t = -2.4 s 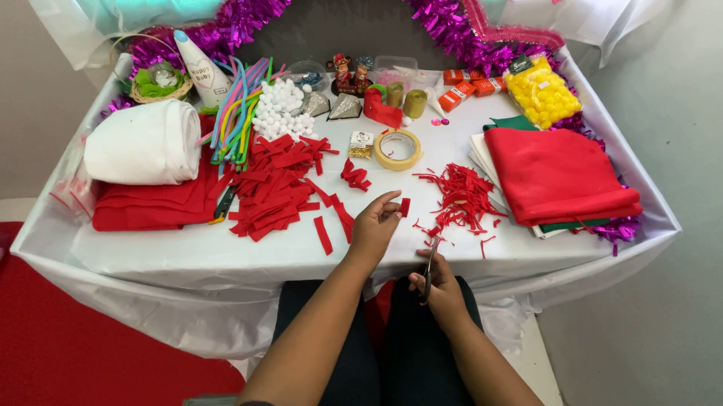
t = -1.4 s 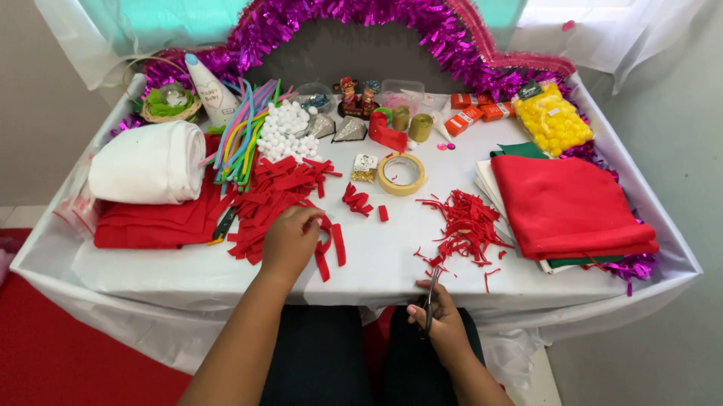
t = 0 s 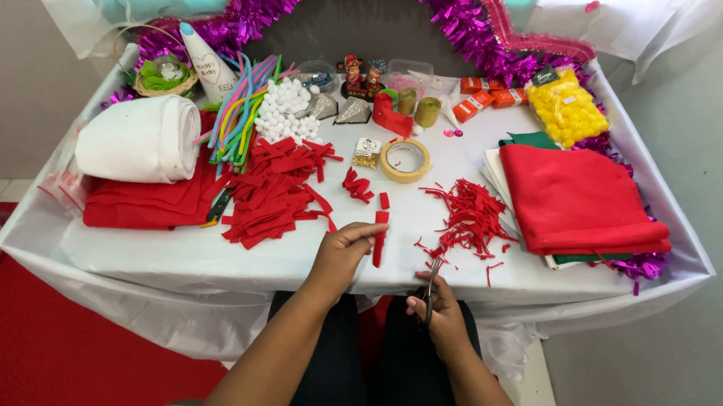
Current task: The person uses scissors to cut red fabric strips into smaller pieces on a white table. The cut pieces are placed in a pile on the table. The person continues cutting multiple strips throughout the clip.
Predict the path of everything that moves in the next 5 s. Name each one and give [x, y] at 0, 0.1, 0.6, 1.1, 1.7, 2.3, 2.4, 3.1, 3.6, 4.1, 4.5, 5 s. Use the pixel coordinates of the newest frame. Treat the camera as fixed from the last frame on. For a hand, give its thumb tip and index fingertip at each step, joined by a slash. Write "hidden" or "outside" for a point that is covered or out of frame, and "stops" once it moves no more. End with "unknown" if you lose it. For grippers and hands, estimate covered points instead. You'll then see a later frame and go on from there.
black-handled scissors: [430, 292] [430, 291] [436, 290] [430, 274] [453, 277] [456, 266] [447, 290] [454, 291] [462, 288] [407, 316] [431, 309] [420, 312]
red fabric strip: [380, 237] [383, 242] [386, 245] [399, 259] [408, 264] [408, 261] [407, 253] [437, 248] [443, 247] [389, 235] [394, 239] [396, 241]
left hand: [372, 240]/[386, 225] [382, 242]/[390, 231] [386, 242]/[395, 232] [401, 259]/[408, 248] [394, 253]/[395, 241] [406, 256]/[401, 222] [404, 249]/[395, 214] [436, 246]/[428, 214] [442, 242]/[438, 221] [393, 227]/[390, 216] [396, 236]/[401, 217] [396, 235]/[397, 211]
right hand: [408, 299]/[415, 276] [408, 299]/[415, 276] [417, 292]/[424, 274] [404, 278]/[420, 268] [427, 273]/[447, 268] [428, 278]/[441, 262] [425, 303]/[434, 291] [431, 297]/[443, 295] [438, 289]/[450, 294] [385, 328]/[395, 317] [410, 313]/[416, 309] [400, 324]/[409, 317]

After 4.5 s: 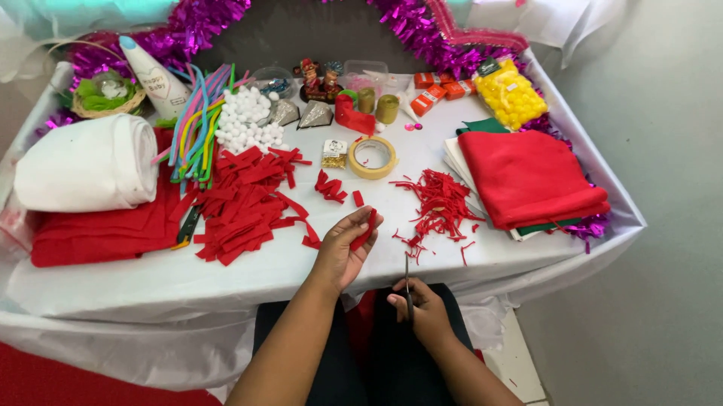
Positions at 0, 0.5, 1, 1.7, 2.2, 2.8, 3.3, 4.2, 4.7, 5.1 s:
black-handled scissors: [408, 291] [398, 296] [399, 295] [411, 290] [432, 200] [449, 194] [388, 241] [407, 214] stops
red fabric strip: [366, 231] [368, 233] [370, 235] [376, 235] [366, 229] [367, 226] [369, 216] stops
left hand: [367, 227]/[370, 209] [367, 227]/[366, 204] [373, 227]/[367, 203] [380, 225]/[380, 220] [368, 218]/[365, 204] [369, 215]/[366, 202] [375, 217]/[366, 202] [371, 215]/[371, 207] [371, 221]/[370, 200] [374, 218]/[365, 199]
right hand: [390, 298]/[395, 293] [382, 310]/[389, 302] [382, 309]/[388, 302] [391, 300]/[399, 288] [418, 204]/[416, 198] [431, 189]/[433, 184] [380, 236]/[375, 235] [380, 220]/[392, 197] stops

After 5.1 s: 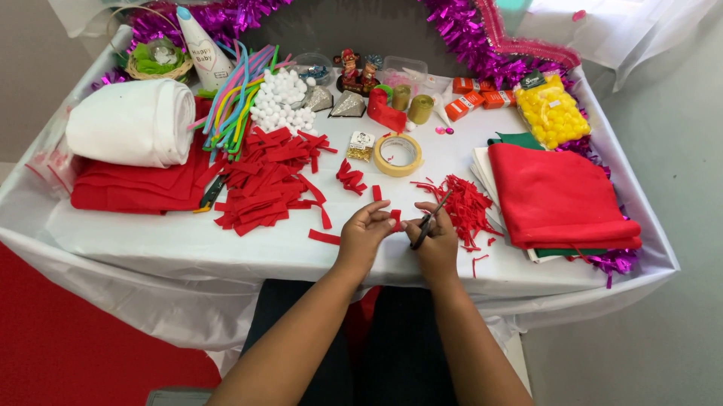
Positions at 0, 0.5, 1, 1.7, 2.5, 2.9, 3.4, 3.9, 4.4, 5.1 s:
black-handled scissors: [428, 221] [432, 221] [423, 225] [432, 227] [451, 218] [447, 218] [454, 221] [432, 222] [429, 287] [430, 334]
red fabric strip: [395, 220] [398, 220] [400, 220] [405, 224] [393, 215] [396, 218] [391, 220] [389, 216] [386, 218] [374, 212]
red fabric strip: hidden hidden hidden hidden [418, 218] [416, 217] [422, 222] [404, 227] stops
left hand: [394, 222]/[388, 201] [399, 225]/[393, 204] [398, 225]/[396, 208] [407, 228]/[404, 221] [385, 208]/[381, 205] [368, 211]/[374, 196] [382, 218]/[389, 199] [390, 229]/[387, 202] [389, 225]/[378, 208] [379, 215]/[379, 213]
right hand: [403, 224]/[417, 205] [405, 222]/[418, 209] [396, 232]/[407, 213] [406, 227]/[419, 216] [420, 214]/[438, 208] [420, 215]/[437, 207] [427, 214]/[445, 206] [415, 213]/[430, 206] [401, 297]/[415, 280] [409, 352]/[425, 316]

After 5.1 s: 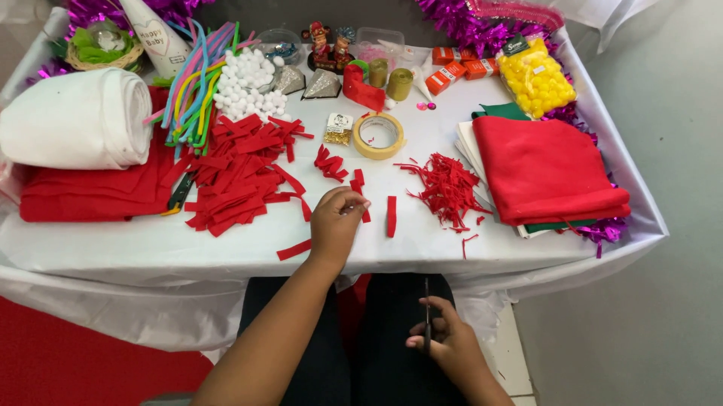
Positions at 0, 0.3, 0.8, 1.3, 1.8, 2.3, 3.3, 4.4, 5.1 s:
black-handled scissors: [427, 321] [429, 306] [427, 273] [429, 276] [431, 276] [430, 276] [433, 275] [467, 249] [459, 264]
red fabric strip: [360, 201] [385, 199] [409, 208] [420, 217] [417, 215] [422, 221] [427, 229] [433, 266] [431, 239]
left hand: [366, 204]/[366, 202] [390, 211]/[391, 190] [411, 227]/[415, 192] [421, 237]/[426, 199] [422, 236]/[424, 199] [426, 243]/[427, 203] [427, 244]/[434, 211] [424, 270]/[438, 217] [430, 256]/[435, 237]
right hand: [407, 342]/[422, 303] [411, 327]/[418, 284] [413, 285]/[420, 265] [417, 283]/[419, 265] [419, 286]/[422, 268] [417, 285]/[422, 269] [421, 284]/[426, 269] [439, 259]/[460, 238] [429, 267]/[455, 254]

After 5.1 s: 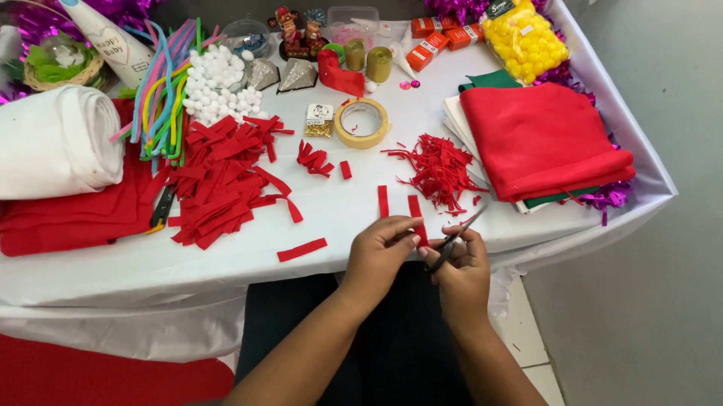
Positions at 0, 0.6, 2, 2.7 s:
black-handled scissors: [450, 242] [419, 269] [429, 263] [439, 251]
red fabric strip: [418, 220] [398, 201] [414, 212] [411, 213]
left hand: [418, 238]/[422, 218] [401, 227]/[401, 195] [414, 239]/[417, 204] [412, 237]/[407, 190]
right hand: [419, 249]/[445, 232] [402, 283]/[407, 268] [413, 273]/[413, 262] [423, 252]/[422, 245]

